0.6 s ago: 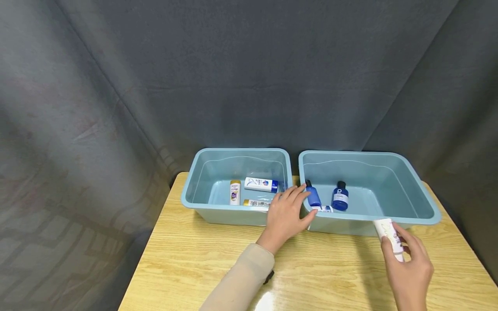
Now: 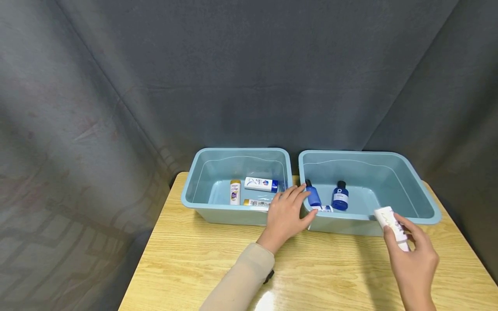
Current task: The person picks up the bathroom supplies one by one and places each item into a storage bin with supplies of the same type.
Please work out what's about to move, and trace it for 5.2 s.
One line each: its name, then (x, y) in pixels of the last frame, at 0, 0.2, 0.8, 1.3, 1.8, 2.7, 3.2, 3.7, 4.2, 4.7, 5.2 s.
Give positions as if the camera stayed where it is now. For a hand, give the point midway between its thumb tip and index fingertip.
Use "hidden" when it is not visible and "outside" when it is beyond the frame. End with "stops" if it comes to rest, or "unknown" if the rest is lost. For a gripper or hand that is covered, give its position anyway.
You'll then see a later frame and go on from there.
small white bottle: (391, 228) (392, 225) (393, 218) (392, 211) (391, 206) (388, 193) (386, 189) (387, 184) stops
right hand: (401, 223) (400, 221) (400, 213) (399, 208) (398, 203) (394, 191) (394, 186) (395, 182) (396, 181) (396, 180) (392, 183)

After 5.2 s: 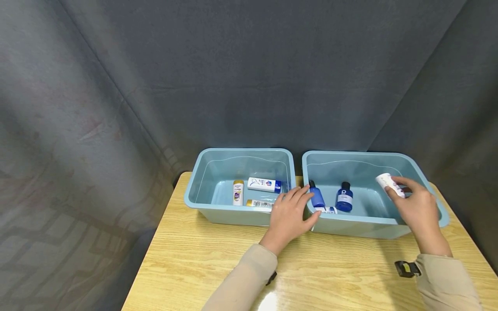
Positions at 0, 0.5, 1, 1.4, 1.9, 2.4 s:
small white bottle: (391, 187) (390, 189) (389, 190) (371, 207) stops
right hand: (398, 185) (397, 188) (396, 189) (398, 187) (402, 190) (403, 195)

